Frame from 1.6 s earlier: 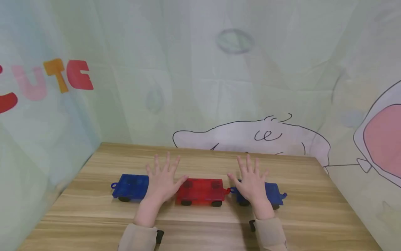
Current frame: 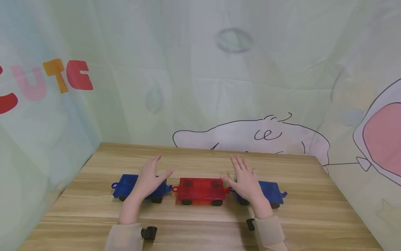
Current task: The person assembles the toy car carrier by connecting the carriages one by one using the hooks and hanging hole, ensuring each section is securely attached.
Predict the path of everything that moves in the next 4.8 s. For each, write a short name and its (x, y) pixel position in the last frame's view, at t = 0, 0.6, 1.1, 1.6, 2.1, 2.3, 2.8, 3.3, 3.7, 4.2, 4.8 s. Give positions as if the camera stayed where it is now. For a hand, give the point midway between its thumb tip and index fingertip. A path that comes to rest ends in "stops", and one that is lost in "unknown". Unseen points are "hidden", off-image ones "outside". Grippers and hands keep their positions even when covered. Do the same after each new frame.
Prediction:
left hand: (159, 161) (163, 173) (161, 180) (160, 184) stops
right hand: (218, 165) (202, 174) (192, 182) (187, 187) stops

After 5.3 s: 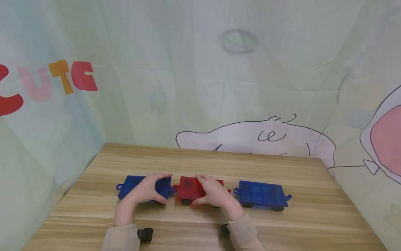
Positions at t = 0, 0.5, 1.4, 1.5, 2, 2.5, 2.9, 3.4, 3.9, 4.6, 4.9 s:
right hand: (187, 187) (186, 188) (185, 189) (185, 188) (187, 189) (188, 187) (195, 185) (218, 180) (238, 182) (244, 190) (244, 192)

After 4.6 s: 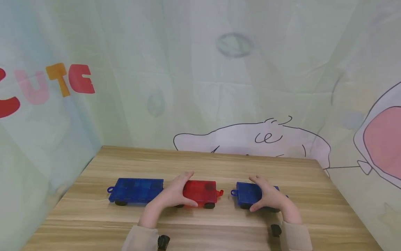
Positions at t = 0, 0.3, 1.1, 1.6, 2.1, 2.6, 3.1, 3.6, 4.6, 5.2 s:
blue toy carriage: (260, 196) (260, 196) (258, 196) (254, 195) (252, 195) (250, 194) stops
right hand: (241, 191) (242, 193) (240, 194) (237, 192) (235, 191) (233, 191) stops

